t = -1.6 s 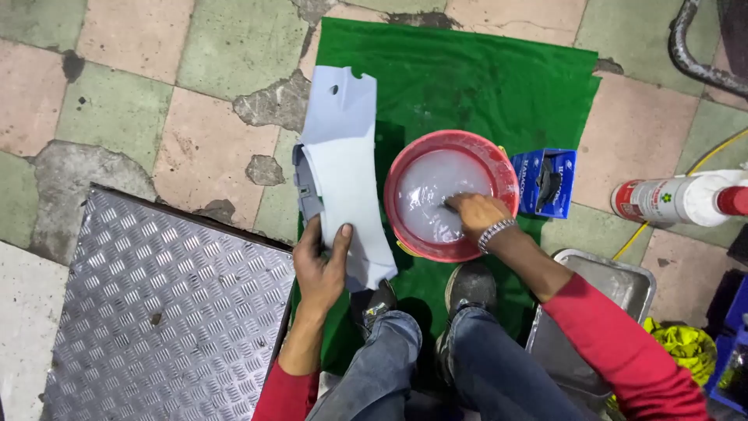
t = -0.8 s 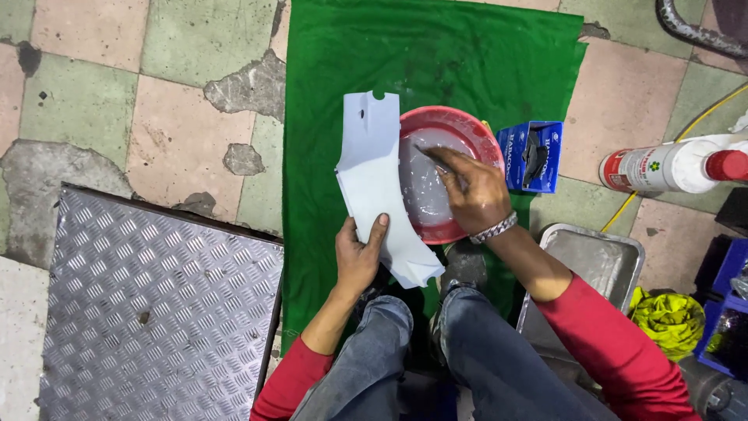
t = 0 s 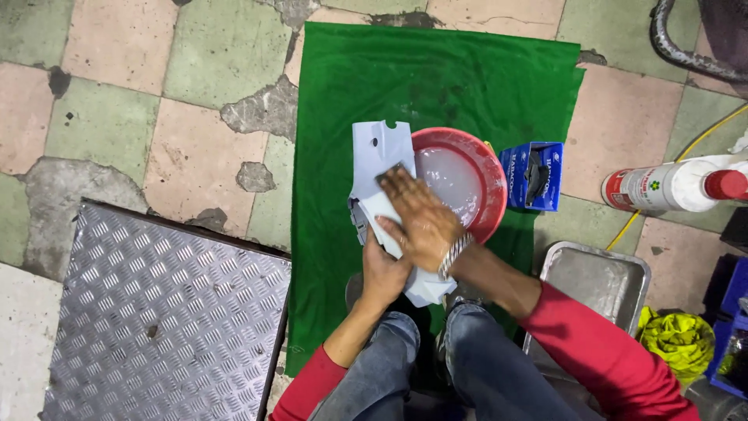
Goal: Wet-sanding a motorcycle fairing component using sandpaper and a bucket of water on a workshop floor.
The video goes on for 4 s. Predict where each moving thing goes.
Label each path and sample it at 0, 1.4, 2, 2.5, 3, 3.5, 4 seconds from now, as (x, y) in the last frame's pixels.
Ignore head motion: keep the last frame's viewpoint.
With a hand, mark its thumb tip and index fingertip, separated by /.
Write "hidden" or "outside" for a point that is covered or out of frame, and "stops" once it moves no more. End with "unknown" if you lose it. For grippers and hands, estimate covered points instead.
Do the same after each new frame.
pale grey-blue plastic fairing panel: (383, 205) (394, 222) (391, 222) (400, 242) (361, 256) (367, 222) (352, 186)
dark sandpaper piece: (393, 178) (412, 145) (406, 167) (417, 171) (418, 203) (422, 191) (397, 159)
left hand: (422, 245)/(395, 223) (433, 253)/(403, 226) (434, 254)/(404, 226) (430, 265)/(407, 233) (387, 266)/(363, 248) (372, 236)/(347, 208) (354, 202)/(335, 197)
right hand: (375, 219)/(380, 180) (380, 187)/(404, 149) (379, 205)/(397, 169) (398, 199)/(412, 169) (415, 276)/(412, 217) (451, 231)/(457, 193) (450, 207)/(448, 201)

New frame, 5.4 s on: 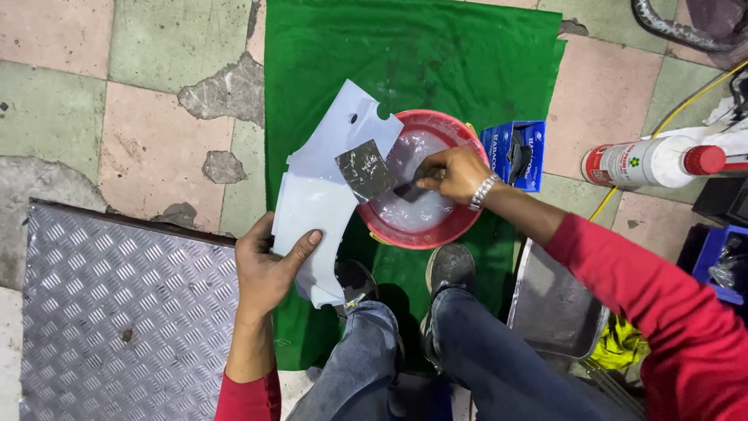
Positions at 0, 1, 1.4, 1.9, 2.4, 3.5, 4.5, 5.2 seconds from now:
pale grey-blue plastic fairing panel: (324, 193) (336, 196) (334, 198) (357, 203) (387, 193) (419, 195) (404, 199) (408, 190)
dark sandpaper piece: (366, 171) (378, 179) (446, 182) (467, 190) (461, 199) (459, 197) (442, 176) (444, 157)
dark sandpaper piece: (411, 186) (409, 171) (407, 162) hidden hidden hidden hidden hidden
left hand: (324, 233)/(304, 231) (344, 251)/(320, 252) (335, 257)/(309, 260) (327, 256)/(301, 250) (395, 184)/(372, 171) (439, 285)/(402, 223) (447, 276)/(388, 190) (441, 276)/(383, 198)
right hand: (422, 186)/(422, 176) (403, 201)/(402, 197) (440, 175)/(444, 167) (458, 194)/(470, 176) (447, 205)/(460, 190) (448, 196)/(450, 193) (415, 170)/(447, 171) (432, 221)/(421, 167)

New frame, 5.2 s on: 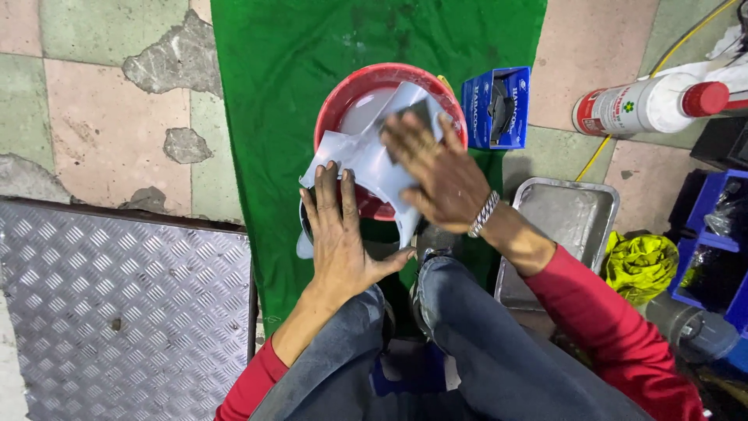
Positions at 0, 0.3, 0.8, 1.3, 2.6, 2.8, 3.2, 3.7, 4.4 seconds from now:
dark sandpaper piece: (410, 122) (405, 143) (425, 105) (430, 103) (401, 177) (384, 166) (388, 164) (412, 173) (418, 176)
left hand: (417, 250)/(346, 172) (426, 256)/(356, 162) (424, 244)/(353, 159) (425, 241)/(352, 159) (394, 244)/(351, 151) (395, 248)/(351, 151) (396, 252)/(352, 158) (421, 248)/(349, 170) (415, 241)/(344, 170)
right hand: (401, 194)/(386, 135) (420, 210)/(389, 167) (412, 161)/(418, 111) (412, 163)/(424, 112) (395, 247)/(390, 184) (384, 234)/(374, 168) (383, 232)/(372, 165) (409, 217)/(407, 164) (431, 197)/(435, 150)

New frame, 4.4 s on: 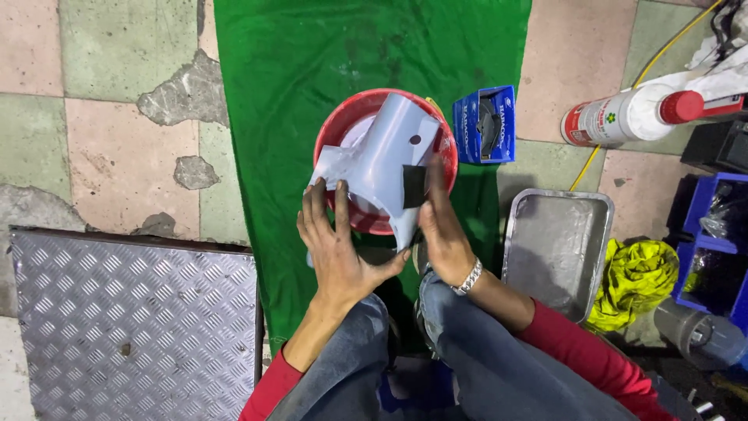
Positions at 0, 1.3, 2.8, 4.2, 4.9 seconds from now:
pale grey-blue plastic fairing panel: (380, 166) (443, 166) (457, 265) (493, 266) (466, 283)
dark sandpaper piece: (415, 186) (371, 147) (401, 266) (367, 187) (388, 280)
left hand: (413, 249)/(343, 180) (371, 218)/(356, 202) (422, 293)/(407, 223) (359, 194)/(362, 190) (387, 295)/(388, 272)
right hand: (428, 205)/(431, 161) (442, 192)/(443, 109) (448, 297)/(468, 229) (493, 313)/(547, 242) (453, 337)/(509, 261)

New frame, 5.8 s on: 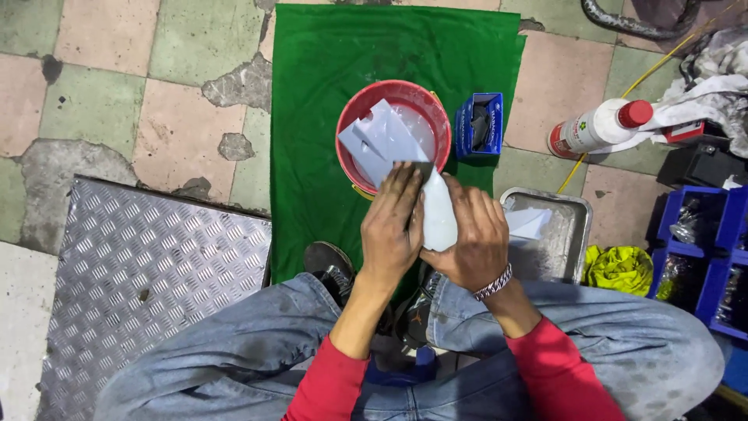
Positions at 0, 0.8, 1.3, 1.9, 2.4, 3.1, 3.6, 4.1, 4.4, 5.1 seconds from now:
pale grey-blue plastic fairing panel: (427, 193) (430, 198) (423, 199) (420, 197) (409, 198) (414, 199) (411, 198) (410, 200) stops
dark sandpaper piece: (414, 173) (396, 154) (405, 153) (400, 159) (359, 125) (392, 151) (357, 128) (368, 132) (365, 133) (370, 137)
left hand: (424, 193)/(423, 170) (389, 168)/(411, 154) (402, 181)/(411, 160) (396, 186)/(409, 165) (364, 154)/(374, 128) (389, 182)/(399, 159) (369, 156)/(374, 130) (366, 159)/(375, 137) (365, 158)/(373, 137) (370, 164)/(379, 147)
right hand: (405, 230)/(446, 175) (426, 239)/(452, 176) (419, 247)/(440, 181) (410, 246)/(437, 175) (402, 251)/(430, 182) (406, 249)/(429, 179) (402, 249)/(431, 181) (403, 252)/(432, 183) stops

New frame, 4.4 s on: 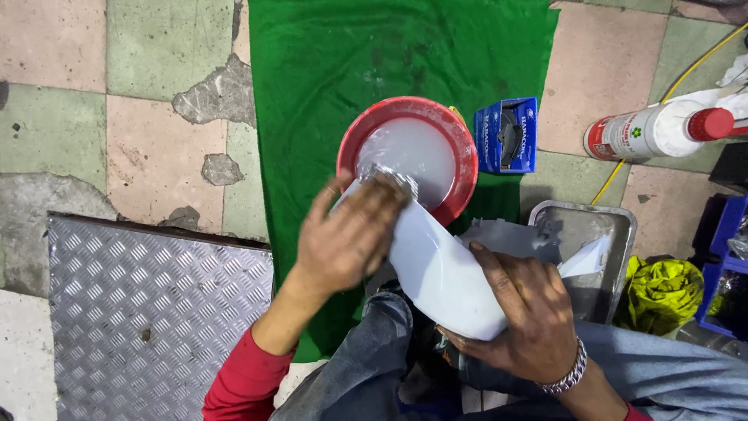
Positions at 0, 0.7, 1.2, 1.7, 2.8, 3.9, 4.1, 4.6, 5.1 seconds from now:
dark sandpaper piece: (390, 187) (400, 197) (384, 182) (412, 219) (416, 215) (391, 200) (385, 193) (409, 224) (393, 205)
left hand: (394, 220)/(403, 196) (401, 233)/(413, 212) (386, 212)/(395, 187) (410, 248)/(414, 235) (416, 257)/(426, 233) (394, 234)/(405, 214) (383, 223)/(391, 200) (405, 259)/(413, 242) (394, 241)/(406, 221)
right hand: (445, 325)/(479, 245) (442, 325)/(476, 248) (443, 329)/(477, 245) (443, 327)/(474, 245) (437, 326)/(473, 246) (433, 329)/(469, 249) (437, 332)/(470, 247) (435, 334)/(470, 253) (433, 338)/(466, 253)

